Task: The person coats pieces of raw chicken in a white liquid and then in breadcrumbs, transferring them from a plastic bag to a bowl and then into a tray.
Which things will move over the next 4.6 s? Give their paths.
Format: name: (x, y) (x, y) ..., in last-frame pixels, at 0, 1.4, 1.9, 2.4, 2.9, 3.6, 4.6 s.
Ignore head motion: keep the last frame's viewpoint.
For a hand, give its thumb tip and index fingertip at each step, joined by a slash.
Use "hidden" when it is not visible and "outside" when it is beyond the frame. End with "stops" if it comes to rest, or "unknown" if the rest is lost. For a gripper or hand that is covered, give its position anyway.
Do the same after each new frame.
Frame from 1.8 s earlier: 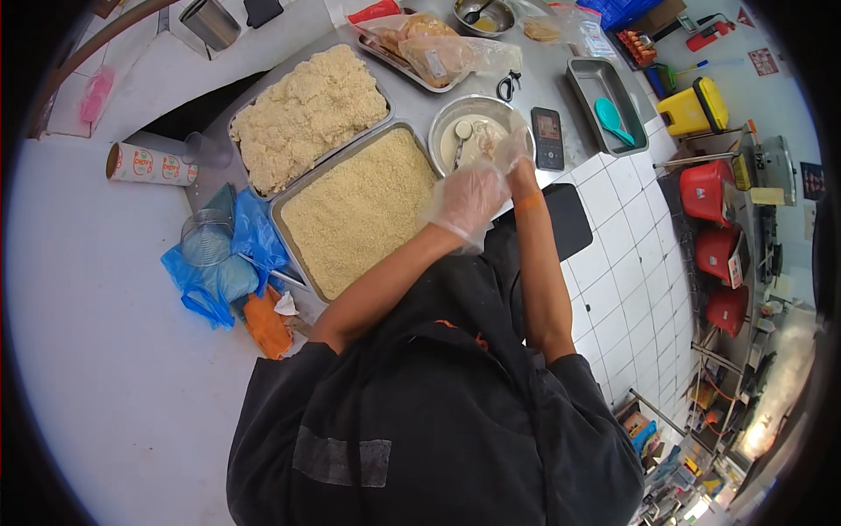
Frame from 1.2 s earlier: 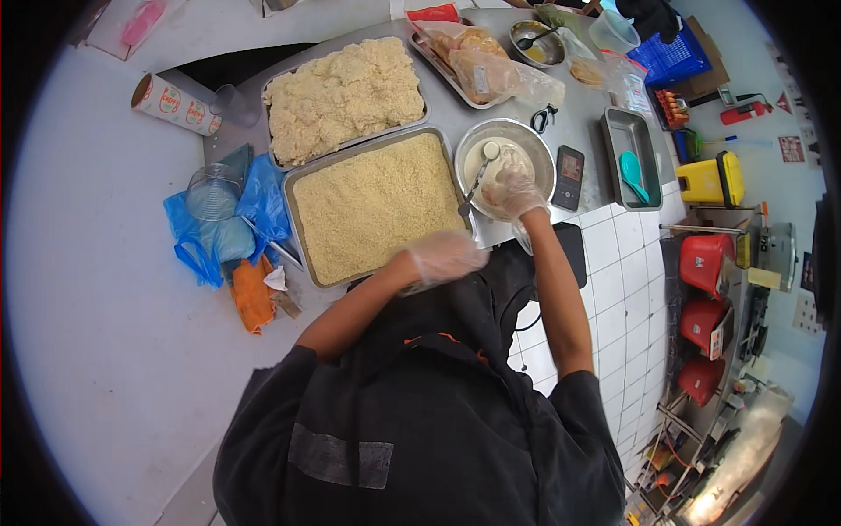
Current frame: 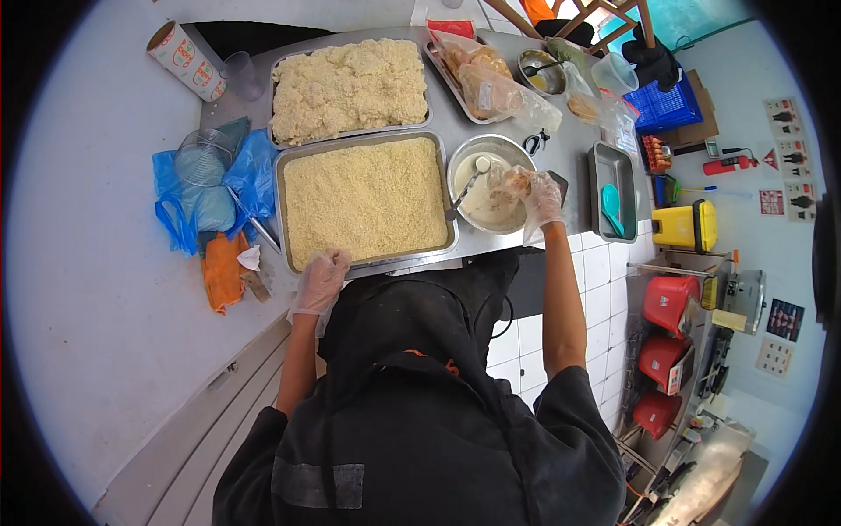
chicken fillet piece: (513, 183) (517, 186) (514, 191) (507, 191) (508, 190) (367, 213) (372, 208)
left hand: (346, 255)/(341, 262) (355, 236)/(350, 235) (350, 237)/(346, 238) (344, 250)/(341, 252) (342, 246)/(341, 248) (312, 254)/(311, 257) (328, 257)/(310, 244)
right hand: (522, 185)/(526, 179) (539, 177)/(538, 173) (531, 197)/(528, 186) (505, 187)/(506, 178) (535, 186)/(529, 179) (416, 185)/(418, 184) (384, 206)/(385, 201)

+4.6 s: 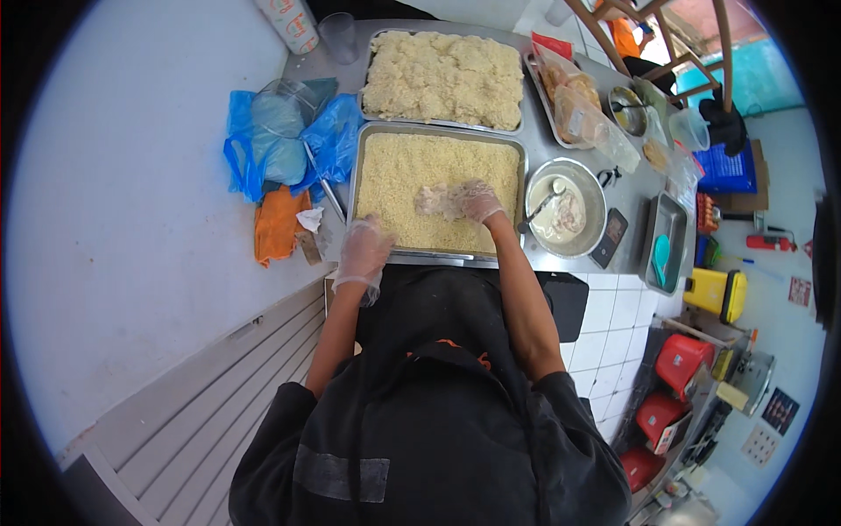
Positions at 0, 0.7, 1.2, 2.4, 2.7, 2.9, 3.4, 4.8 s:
left hand: (391, 237)/(375, 220) (410, 222)/(392, 196) (426, 161)/(435, 158) (495, 236)/(495, 228) (489, 184)/(490, 174) (476, 215)/(476, 202) (477, 197)/(477, 170) (467, 211)/(469, 195)
right hand: (456, 202)/(456, 198) (493, 187)/(489, 176) (577, 224)/(580, 212) (569, 212)/(576, 204) (572, 215)/(577, 206) (567, 219)/(576, 211) (562, 230)/(571, 220) (575, 220)/(579, 212)

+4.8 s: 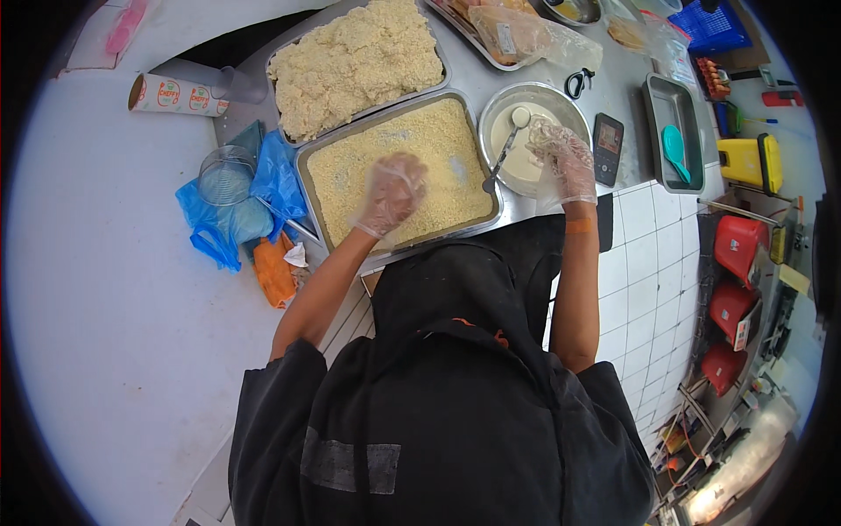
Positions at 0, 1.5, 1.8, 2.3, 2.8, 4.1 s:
left hand: (429, 186)/(426, 167) (453, 156)/(431, 129) (464, 177)/(455, 149) (434, 145)/(445, 147) (441, 162)/(432, 140) (405, 176)/(387, 174)

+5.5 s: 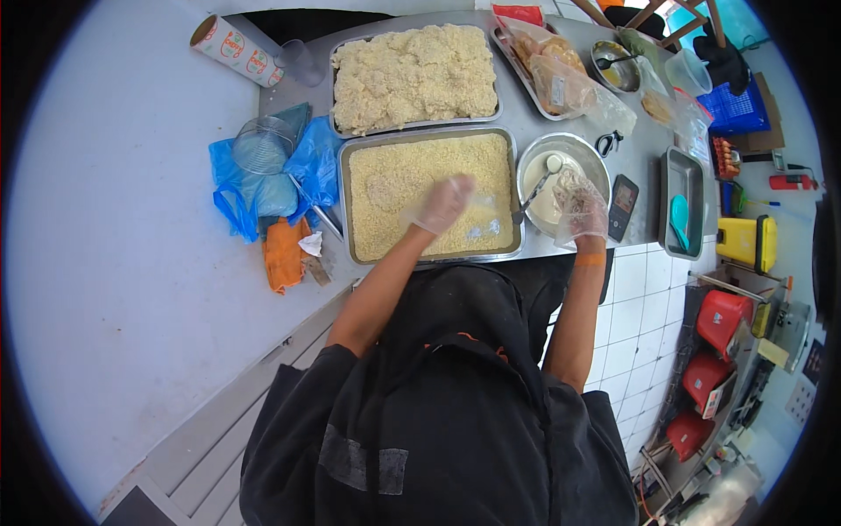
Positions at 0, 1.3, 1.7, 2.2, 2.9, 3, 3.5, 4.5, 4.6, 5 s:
chicken fillet piece: (392, 195) hidden hidden hidden hidden hidden (413, 189) (406, 143) (398, 113) (379, 51)
left hand: (467, 184)/(463, 193) (414, 151)/(421, 169) (416, 174)/(415, 155) (498, 190)/(510, 174) (464, 176)/(463, 156) (427, 174)/(424, 157) (403, 190)/(386, 178) (399, 139)/(405, 115) (391, 109)/(398, 88) (390, 46)/(398, 35)
right hand: (580, 186)/(575, 177) (560, 202)/(562, 189) (559, 196)/(561, 183) (532, 164)/(542, 157) (530, 161)/(536, 154) (534, 170)/(539, 162) (575, 186)/(580, 176) (571, 194)/(578, 181) (568, 199)/(575, 182) (582, 204)/(581, 195)

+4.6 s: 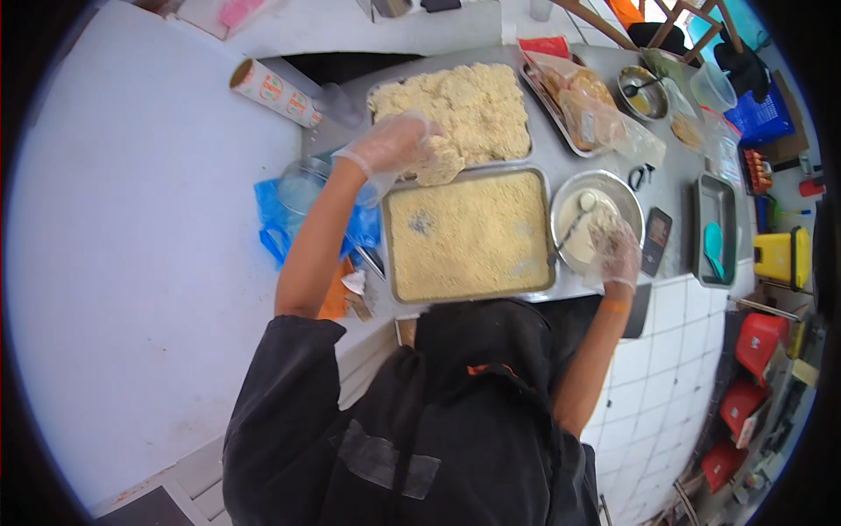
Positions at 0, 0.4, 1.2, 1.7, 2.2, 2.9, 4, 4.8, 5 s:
chicken fillet piece: (436, 159) (416, 93) (444, 104) hidden hidden hidden hidden hidden hidden
chicken fillet piece: (602, 227) (606, 226) (608, 227) (599, 227) (608, 234) (600, 240) (606, 242) (620, 248) (605, 253)
left hand: (430, 156)/(435, 133) (426, 87)/(434, 75) (454, 79)/(436, 62) (471, 268)/(463, 249) (457, 269)/(454, 259) (450, 271)/(448, 264) (525, 258)/(526, 228) (428, 265)/(414, 245) (442, 270)/(430, 247)
right hand: (604, 237)/(611, 220) (617, 242)/(616, 232) (616, 237)/(621, 228) (598, 230)/(602, 215) (613, 236)/(632, 232) (620, 246)/(604, 231) (619, 235)/(619, 229) (628, 238)/(632, 233) (611, 255)/(615, 248)

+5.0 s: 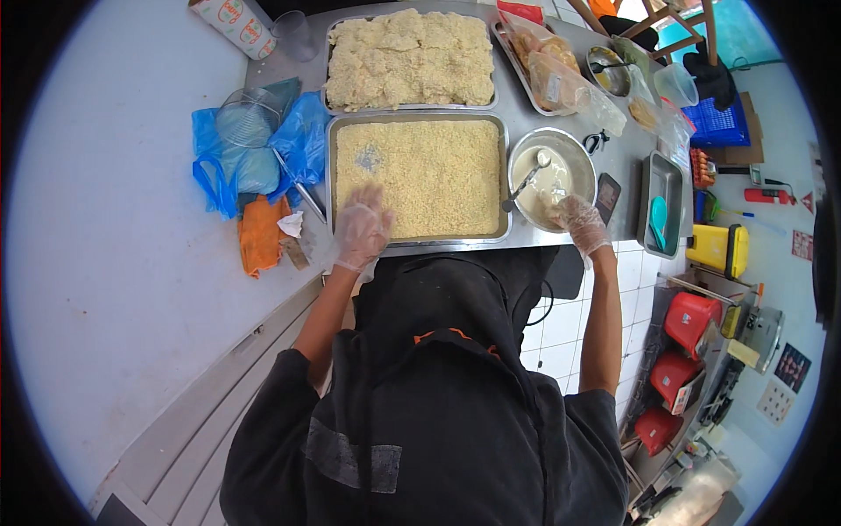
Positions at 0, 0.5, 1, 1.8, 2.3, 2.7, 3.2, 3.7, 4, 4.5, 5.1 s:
chicken fillet piece: (557, 208) (570, 201) (559, 191) (425, 189) (431, 186) (436, 184) hidden hidden hidden hidden hidden
left hand: (389, 213)/(377, 189) (457, 198)/(460, 167) (394, 192)/(386, 169) (376, 226)/(366, 217) (395, 216)/(372, 194) (416, 165)/(398, 144) (455, 158)/(451, 140) (457, 189)/(454, 181) (482, 210)/(482, 202) (476, 194)/(473, 190) (458, 174)/(454, 149)
right hand: (561, 212)/(565, 206) (589, 197)/(586, 194) (569, 185)/(567, 182) (444, 166)/(441, 160) (452, 163)/(449, 154) (554, 167)/(557, 159) (576, 180)/(574, 174) (578, 180)/(578, 175) (574, 176)/(575, 171) (581, 179)/(580, 173) (580, 190)/(581, 186)

